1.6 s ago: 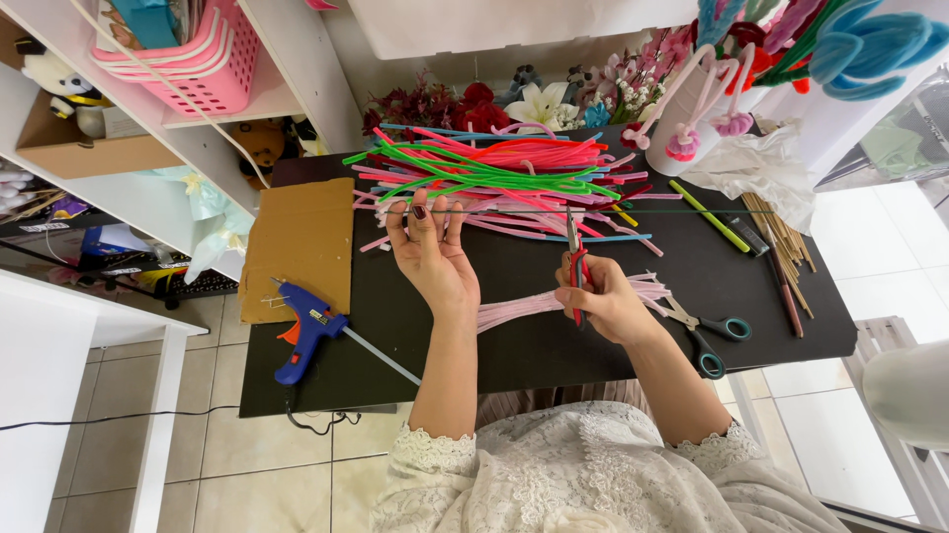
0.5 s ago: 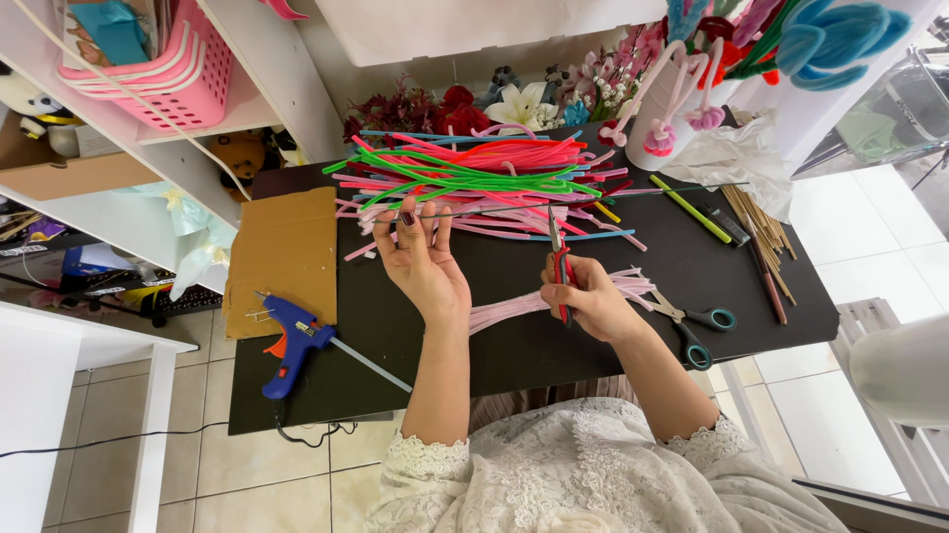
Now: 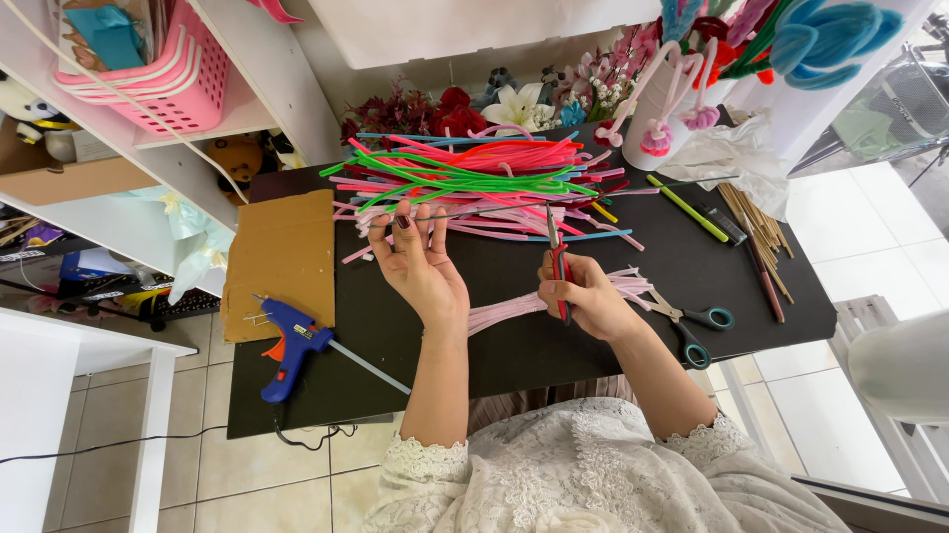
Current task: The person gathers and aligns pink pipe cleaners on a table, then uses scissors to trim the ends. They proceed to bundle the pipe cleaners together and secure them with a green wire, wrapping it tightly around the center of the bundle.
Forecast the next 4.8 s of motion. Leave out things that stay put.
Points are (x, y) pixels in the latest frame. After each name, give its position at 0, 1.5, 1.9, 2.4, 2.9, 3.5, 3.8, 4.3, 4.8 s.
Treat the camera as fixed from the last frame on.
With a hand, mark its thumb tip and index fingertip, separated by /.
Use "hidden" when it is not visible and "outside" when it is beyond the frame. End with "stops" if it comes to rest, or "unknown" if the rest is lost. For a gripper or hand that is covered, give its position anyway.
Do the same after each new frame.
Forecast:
red and black pliers: (558, 258) (673, 241) stops
thin green floral wire: (560, 201) (548, 296) (534, 281) (500, 237) (515, 232) (508, 236) stops
left hand: (400, 223)/(388, 221) (457, 208)/(431, 187) (426, 206)/(397, 189) (379, 221)/(344, 212) (508, 241)/(367, 195) (500, 236)/(392, 172) stops
right hand: (537, 284)/(555, 283) (602, 268)/(575, 249) (575, 317)/(561, 306) (656, 261)/(646, 257) (655, 254)/(647, 250) (649, 258)/(640, 256) stops

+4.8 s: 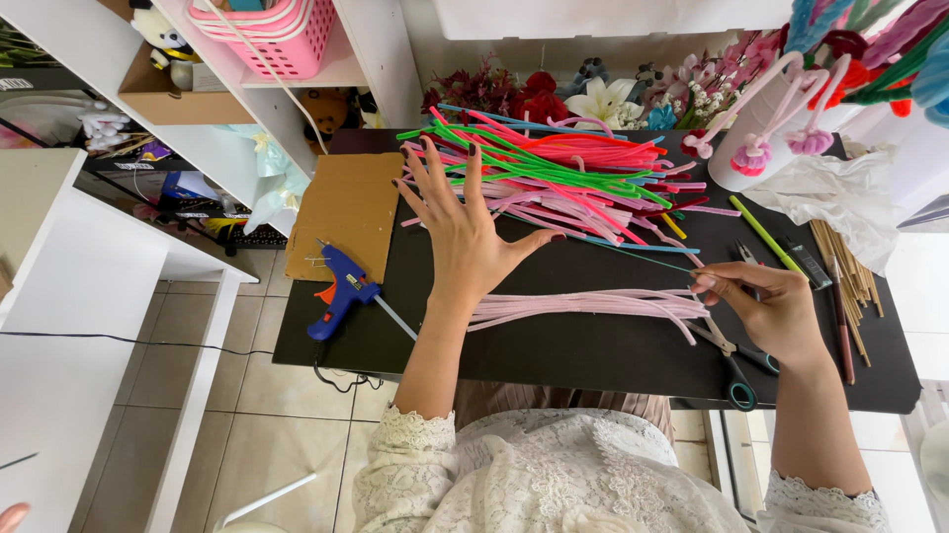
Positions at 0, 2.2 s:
thin green floral wire: (571, 234) (526, 197)
left hand: (559, 231)/(474, 148) outside/(1, 326)
right hand: (713, 280)/(700, 277) (674, 257)/(664, 257)

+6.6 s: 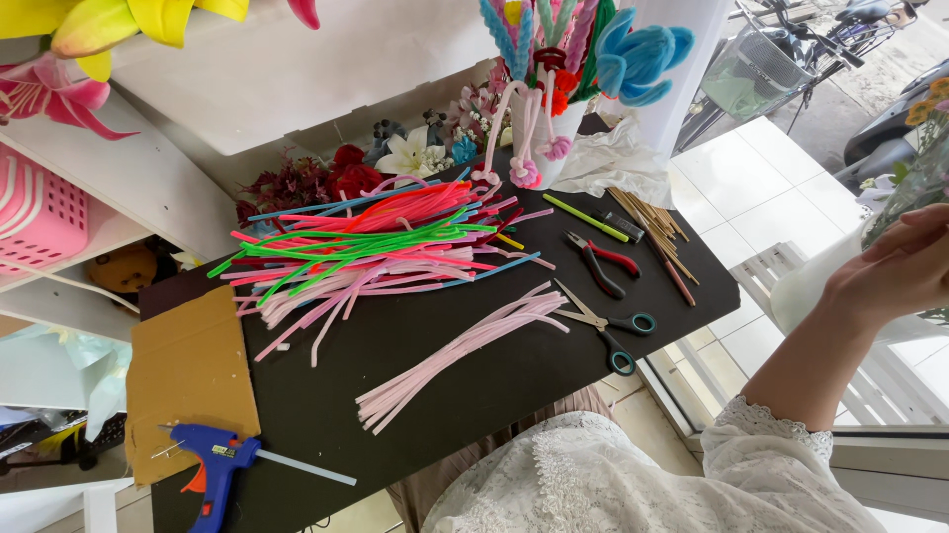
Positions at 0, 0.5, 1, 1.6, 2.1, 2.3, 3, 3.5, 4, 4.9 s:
thin green floral wire: hidden hidden hidden outside outside outside outside (320, 396) (446, 304) (460, 317)
right hand: outside/(906, 232) (865, 188)/(848, 189) (597, 292)/(575, 297) (513, 349)/(496, 339) (515, 345)/(500, 343) (515, 344)/(499, 341) (514, 345)/(502, 344) (505, 356)/(492, 358) (479, 356)/(448, 353) (505, 292)/(497, 285)

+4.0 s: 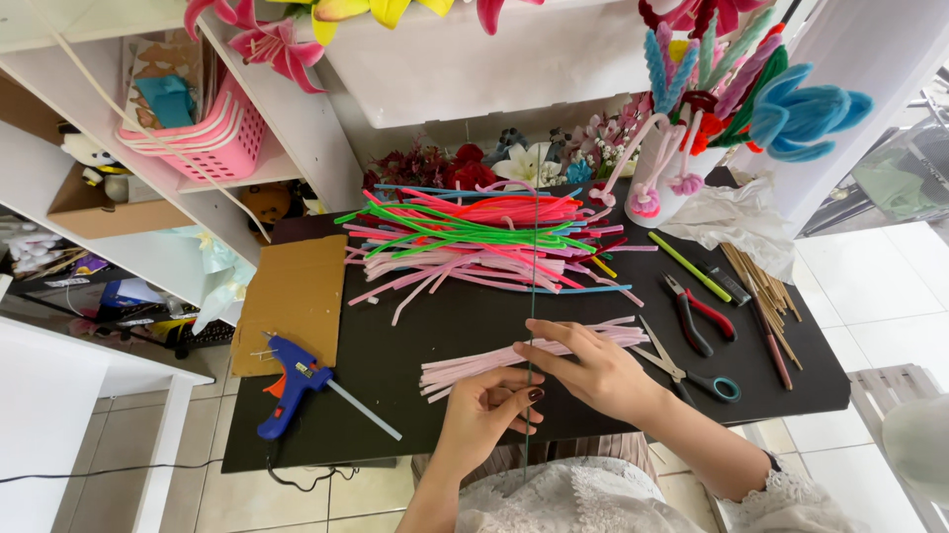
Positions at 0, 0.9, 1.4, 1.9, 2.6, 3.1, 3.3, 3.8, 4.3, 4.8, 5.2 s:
thin green floral wire: (532, 303) (542, 319) (528, 340) (543, 328) (504, 325) (440, 325) (424, 305) (484, 323) (457, 263) (466, 264) (473, 250)
left hand: (536, 392)/(542, 381) (531, 356)/(524, 312) (514, 344)/(511, 327) (469, 338)/(460, 322) (408, 333)/(399, 319) (472, 331)/(458, 314) (492, 332)/(479, 313) (474, 300)/(470, 281) (463, 273)/(461, 252) (467, 261)/(463, 240) (473, 253)/(473, 235)
right hand: (551, 360)/(524, 347) (590, 311)/(585, 302) (571, 331)/(566, 325) (594, 321)/(591, 312) (631, 320)/(629, 313) (584, 356)/(583, 353) (559, 370)/(559, 370) (556, 389)/(547, 390) (571, 368)/(559, 372) (569, 377)/(558, 377) (569, 383)/(561, 384)

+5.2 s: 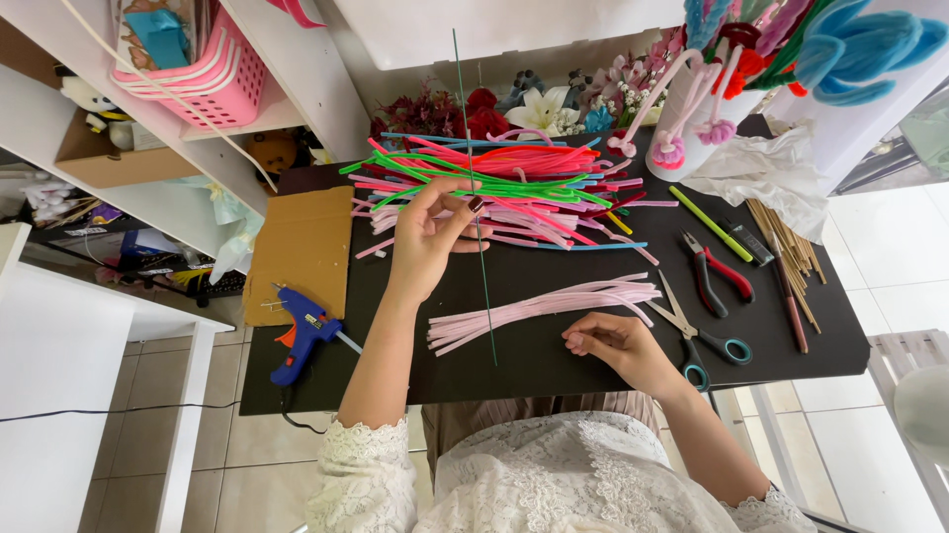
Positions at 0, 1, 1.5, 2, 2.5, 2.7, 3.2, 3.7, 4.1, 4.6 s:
thin green floral wire: (476, 201) (426, 144) (421, 135) (422, 138) (422, 137) (418, 139) (414, 173) (485, 301) (515, 253) (481, 259)
loose bunch of pale pink pipe cleaners: (543, 303) (543, 303) (543, 303) (543, 303) (543, 303) (543, 303) (543, 303) (543, 303) (543, 303) (524, 310)
left hand: (476, 205)/(476, 186) (431, 146)/(425, 133) (427, 148)/(424, 136) (424, 149)/(423, 137) (425, 149)/(423, 137) (422, 145)/(416, 136) (418, 160)/(400, 144) (509, 313)/(498, 297) (428, 360)/(440, 344) (483, 335)/(490, 307)
right hand: (573, 340)/(564, 340) (575, 341)/(567, 341) (577, 341)/(568, 341) (576, 341)/(567, 341) (576, 342)/(566, 341) (575, 343)/(565, 341) (582, 334)/(571, 334) (573, 359)/(555, 359) (605, 270)/(594, 267) (549, 313)/(545, 302)

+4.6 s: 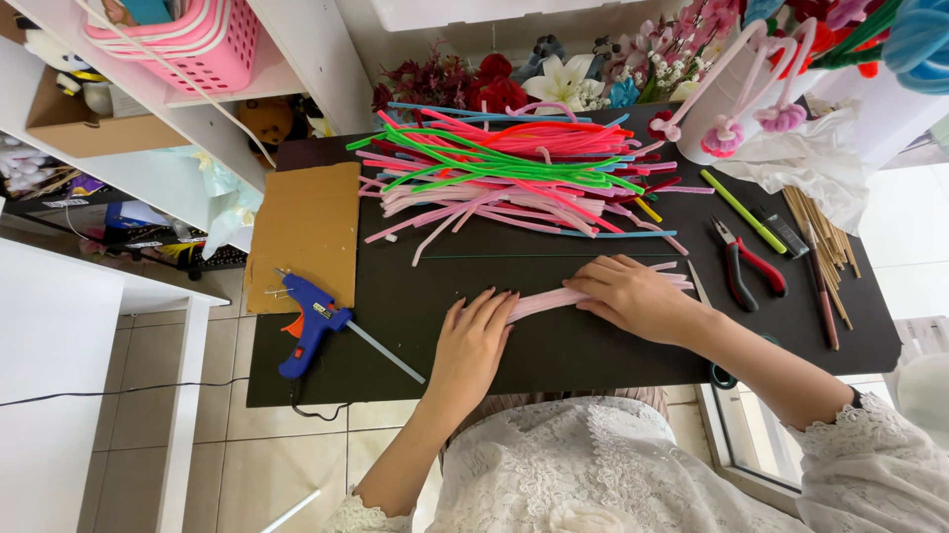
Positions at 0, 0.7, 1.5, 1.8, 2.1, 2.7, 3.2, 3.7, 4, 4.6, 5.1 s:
loose bunch of pale pink pipe cleaners: (552, 299) (529, 270) (539, 299) (536, 308) stops
tied bundle of pale pink pipe cleaners: (489, 195) (489, 195) (489, 195) (493, 194) (497, 196) (504, 211) (528, 206) (581, 204) (597, 203) (596, 209) (619, 218)
left hand: (508, 326)/(516, 296) (556, 306)/(532, 259) (532, 326)/(523, 292) (531, 342)/(521, 302) (529, 343)/(521, 301) (513, 201)/(518, 143) (469, 226)/(515, 160) (453, 212)/(503, 159) (449, 200)/(487, 141) (407, 150)/(429, 116) (393, 156)/(415, 122)
right hand: (579, 304)/(574, 291) (572, 285)/(557, 278) (537, 244)/(532, 230) (511, 201)/(518, 201) (510, 206)/(520, 201) (519, 226)/(524, 213) (545, 219)/(541, 205) (611, 212)/(611, 216) (623, 198)/(629, 229) (617, 201)/(633, 228) (635, 205)/(660, 240)

